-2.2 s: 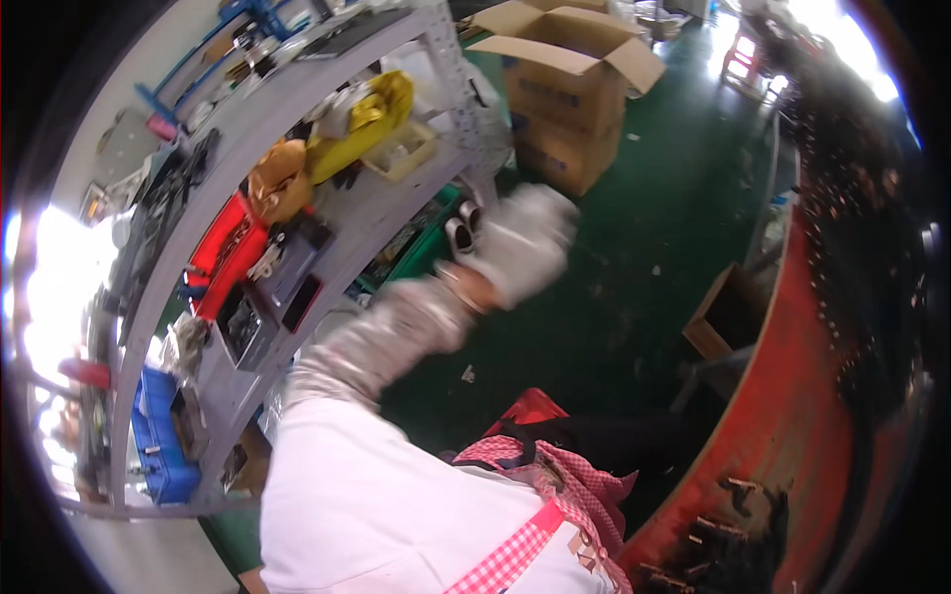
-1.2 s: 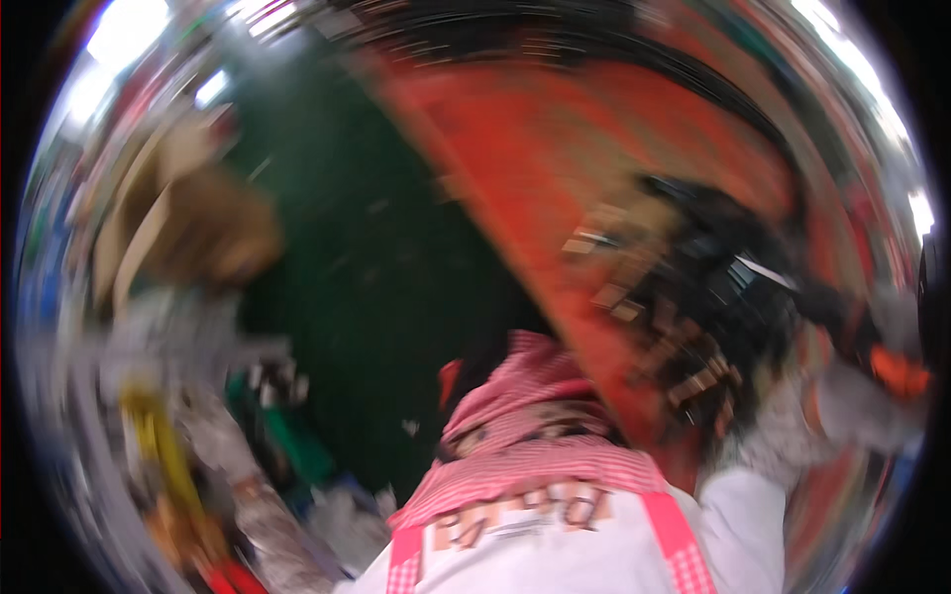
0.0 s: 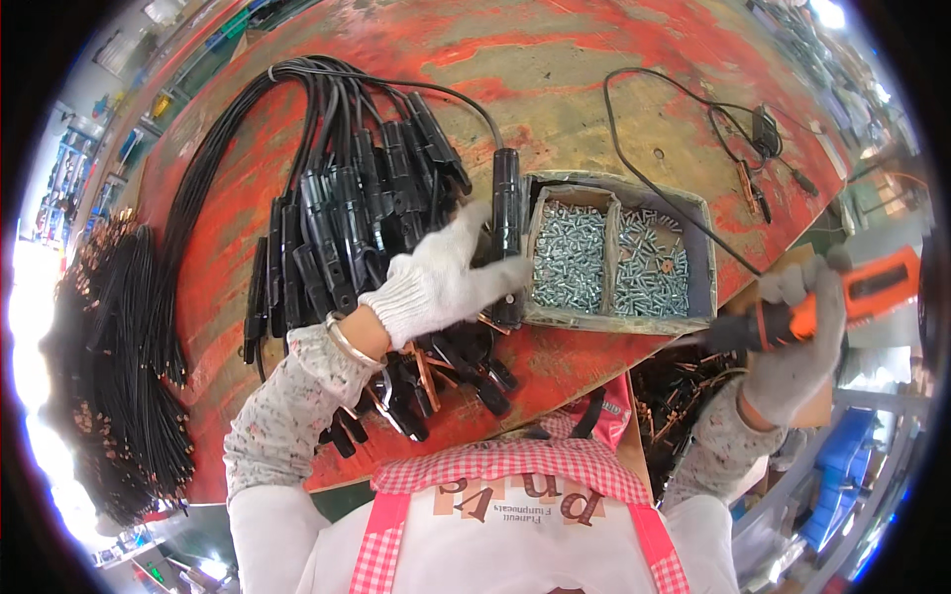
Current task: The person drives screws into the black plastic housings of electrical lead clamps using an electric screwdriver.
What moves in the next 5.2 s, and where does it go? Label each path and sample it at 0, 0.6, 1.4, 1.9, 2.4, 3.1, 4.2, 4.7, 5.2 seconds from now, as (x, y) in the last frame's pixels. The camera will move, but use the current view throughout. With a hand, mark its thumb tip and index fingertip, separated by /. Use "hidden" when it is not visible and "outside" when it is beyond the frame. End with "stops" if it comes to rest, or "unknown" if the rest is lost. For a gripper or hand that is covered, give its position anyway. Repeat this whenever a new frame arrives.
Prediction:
orange electric screwdriver: (814, 309) (792, 279) (762, 258) (733, 248) (642, 190) (624, 110) (539, 131) (233, 157) (210, 96)
black clamp with cable: (505, 230) (468, 200) (505, 218) (497, 213) (506, 214) (474, 224) (223, 307) (201, 401) (201, 401)
black clamp with cable: hidden hidden hidden hidden hidden hidden (272, 255) (285, 268) (211, 221)
left hand: (513, 276)/(480, 221) (475, 228)/(484, 219) (553, 293)/(491, 229) (541, 282)/(487, 234) (543, 285)/(486, 224) (524, 280)/(479, 237) (227, 337)/(238, 333) (299, 300)/(267, 257) (224, 331)/(273, 313)
right hand: (826, 277)/(819, 244) (786, 277)/(794, 220) (877, 320)/(822, 183) (863, 310)/(784, 119) (825, 217)/(661, 87) (675, 38)/(609, 36) (447, 204)/(486, 170) (233, 221)/(238, 157) (172, 144)/(188, 128)

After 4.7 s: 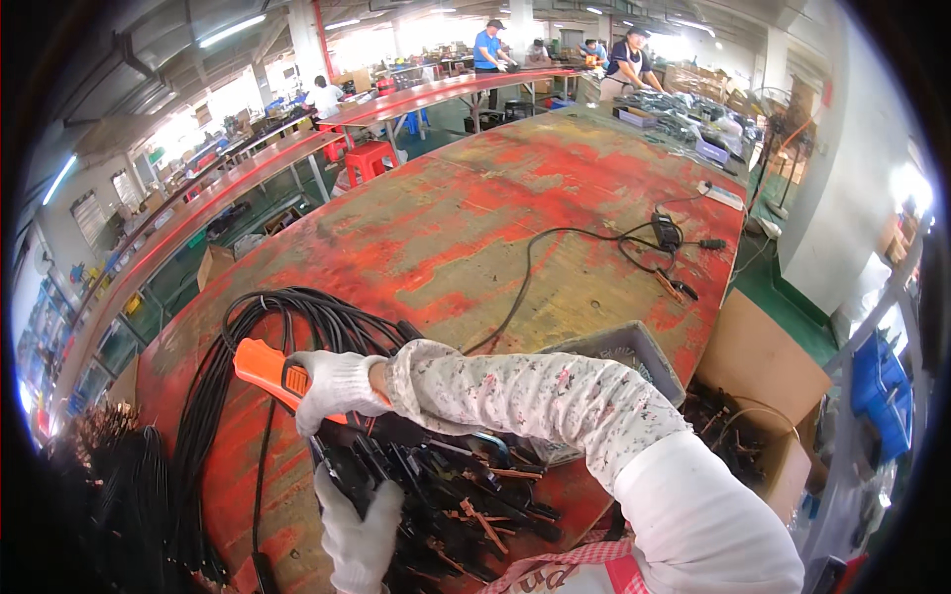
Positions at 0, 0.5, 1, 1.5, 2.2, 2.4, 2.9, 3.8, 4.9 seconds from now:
orange electric screwdriver: (290, 379) (274, 325) (314, 349) (362, 361) (383, 353) (397, 350) (520, 299) (488, 325) (639, 338)
black clamp with cable: (339, 472) (270, 431) (344, 455) (367, 454) (386, 457) (402, 459) (439, 393) (494, 390) (515, 410)
left hand: (372, 490)/(329, 462) (304, 521)/(351, 503) (369, 520)/(424, 512) (364, 506)/(411, 484) (370, 487)/(424, 481) (432, 497)/(455, 492) (502, 467)/(473, 454) (453, 429)/(515, 433) (563, 452)/(555, 457)
right hand: (303, 431)/(288, 379) (248, 360)/(254, 349) (314, 426)/(301, 369) (347, 430)/(333, 370) (373, 426)/(372, 358) (384, 419)/(383, 342) (471, 326)/(480, 282) (474, 374)/(463, 341) (636, 329)/(624, 290)

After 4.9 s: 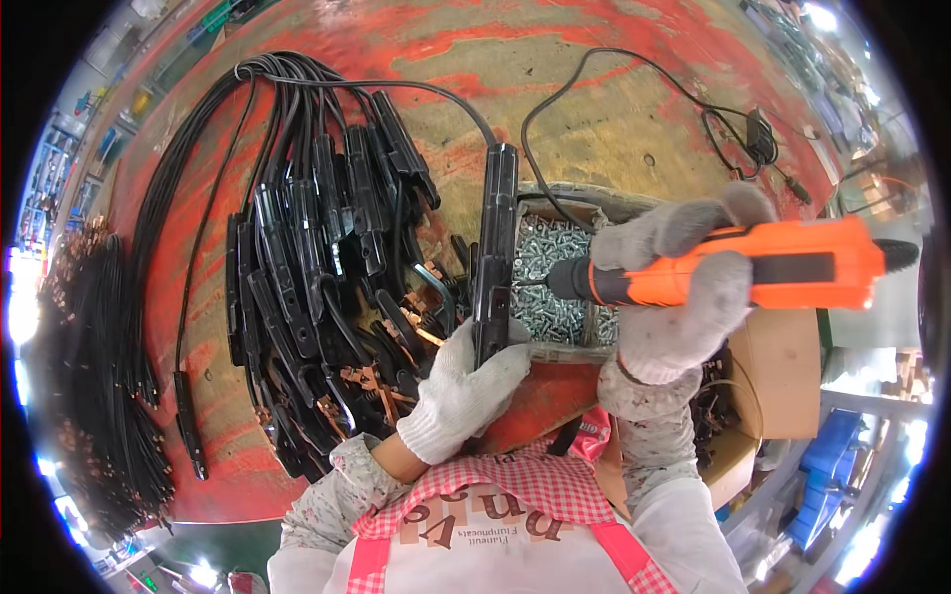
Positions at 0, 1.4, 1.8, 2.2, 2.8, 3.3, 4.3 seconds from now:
orange electric screwdriver: (728, 270) (742, 388) (718, 380) (715, 346) (721, 281) (648, 242) (656, 248)
black clamp with cable: (495, 252) (503, 251) (501, 253) (503, 255) (496, 249) (496, 249) (465, 237)
left hand: (529, 350)/(519, 343) (534, 346)/(531, 334) (534, 340)/(534, 331) (522, 340)/(522, 340) (518, 336)/(502, 361) (515, 332)/(504, 362) (453, 328)/(467, 326)
right hand: (739, 258)/(738, 177) (848, 475)/(820, 344) (875, 341)/(761, 410) (789, 384)/(784, 271) (736, 250)/(720, 247) (630, 244)/(669, 217) (655, 248)/(663, 217)

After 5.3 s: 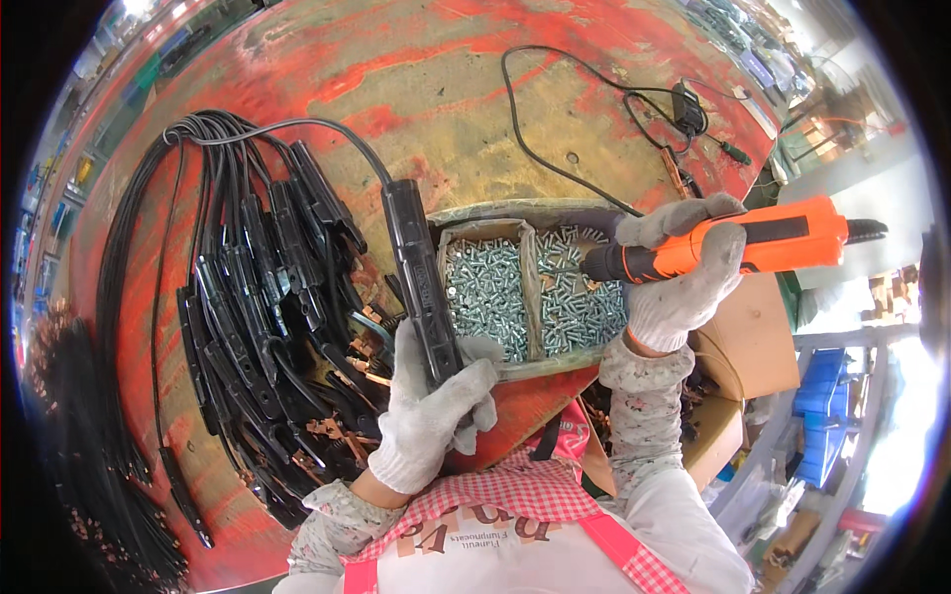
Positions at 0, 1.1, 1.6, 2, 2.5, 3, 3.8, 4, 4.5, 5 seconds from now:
orange electric screwdriver: (721, 247) (688, 356) (681, 324) (701, 320) (667, 313) (621, 228) (606, 299) (603, 296) (555, 307) (584, 270)
black clamp with cable: (422, 282) (427, 285) (427, 284) (436, 284) (434, 285) (439, 281) (438, 280) (440, 282) (443, 282) (430, 281)
left hand: (486, 364)/(462, 335) (493, 351)/(457, 314) (490, 345)/(460, 319) (492, 348)/(459, 315) (490, 350)/(455, 315) (492, 354)/(460, 319) (494, 346)/(462, 316) (494, 350)/(459, 317) (496, 350)/(458, 319) (485, 340)/(447, 307)
right hand: (728, 229)/(719, 195) (838, 424)/(749, 298) (847, 388)/(762, 201) (841, 388)/(782, 265) (838, 361)/(752, 258) (816, 175)/(613, 50) (807, 444)/(644, 143) (815, 383)/(644, 147) (726, 353)/(584, 217) (747, 284)/(597, 160)

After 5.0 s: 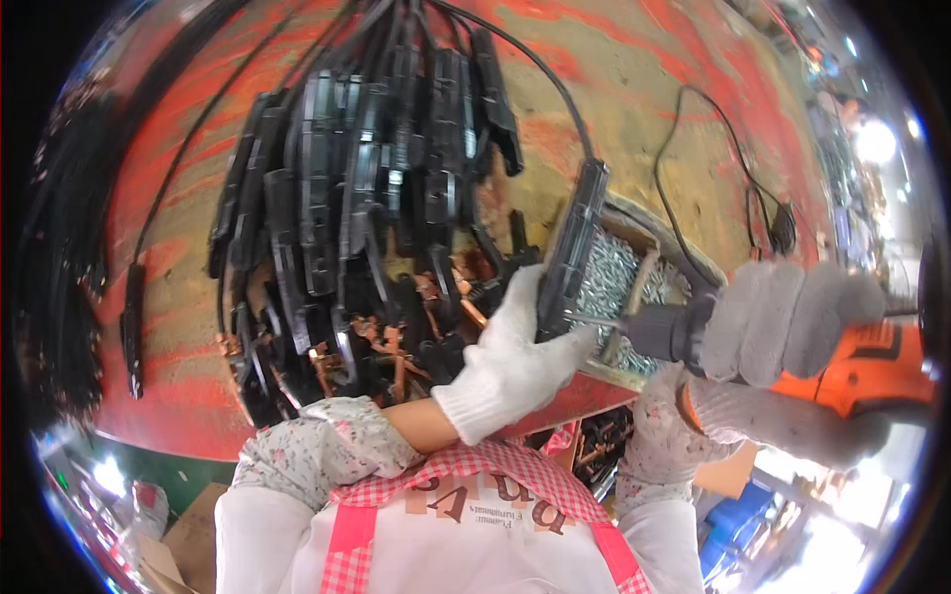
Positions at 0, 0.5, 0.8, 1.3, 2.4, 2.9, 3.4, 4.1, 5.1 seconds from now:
orange electric screwdriver: (788, 349) (807, 326) (782, 334) (762, 313) (565, 27) (549, 48) (600, 132) (800, 302) (780, 340)
black clamp with cable: (574, 249) (178, 286) (165, 351) stops
black clamp with cable: hidden (265, 191) (265, 191) (243, 222) (415, 225) (449, 184) (463, 256) (509, 216) (551, 239)
left hand: (587, 331)/(553, 278) (195, 346)/(180, 327) (178, 280)/(167, 263) (238, 309)/(247, 301) (292, 275)/(409, 398) (370, 251)/(507, 313) (374, 229)/(491, 317) (509, 347)/(499, 325) (571, 339)/(559, 330)
right hand: (862, 409)/(836, 297) (880, 341)/(855, 325) (880, 345)/(836, 288) (831, 290)/(766, 194) (461, 82)/(480, 29) (478, 112)/(474, 25) (494, 185)/(536, 86) (831, 281)/(813, 244) (838, 353)/(813, 297)

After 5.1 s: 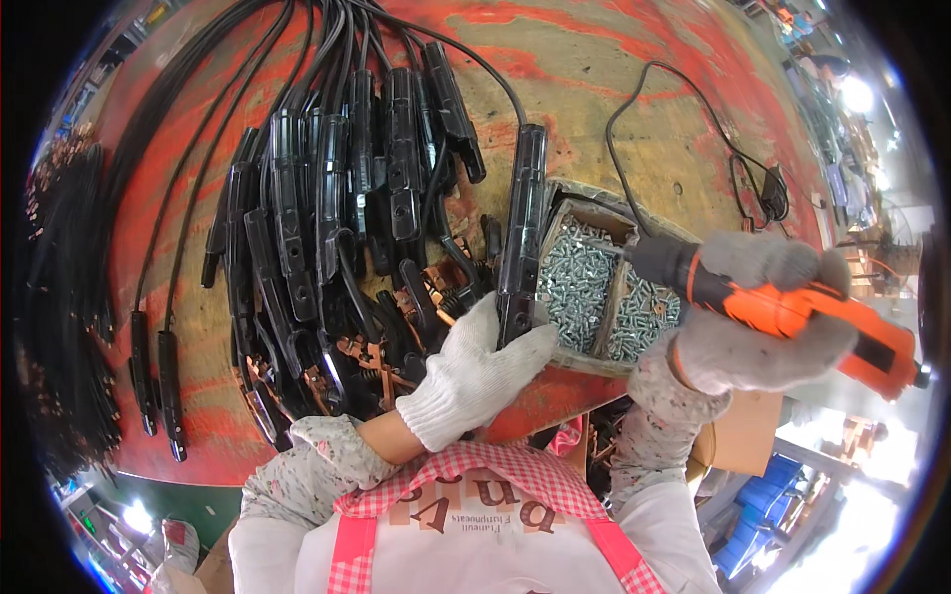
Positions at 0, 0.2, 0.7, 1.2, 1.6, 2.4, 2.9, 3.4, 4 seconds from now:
orange electric screwdriver: (773, 304) (796, 337) (776, 363) (752, 344) (785, 298) (799, 320) (786, 300) (802, 328) (806, 346)
black clamp with cable: (522, 235) (529, 232) (530, 235) (526, 233) (522, 232) (512, 199) (522, 235) stops
left hand: (554, 333)/(543, 325) (556, 335)/(543, 319) (557, 334)/(545, 311) (555, 333)/(534, 315) (547, 324)/(532, 326) (515, 306)/(512, 243) (571, 332)/(535, 290) (571, 333)/(530, 296) (564, 331)/(529, 296)
right hand: (838, 309)/(803, 253) (878, 391)/(857, 281) (853, 465)/(874, 269) (856, 423)/(845, 324) (880, 352)/(852, 281) (811, 308)/(810, 274) (886, 332)/(857, 265) (829, 319)/(819, 303) (832, 323)/(823, 311)

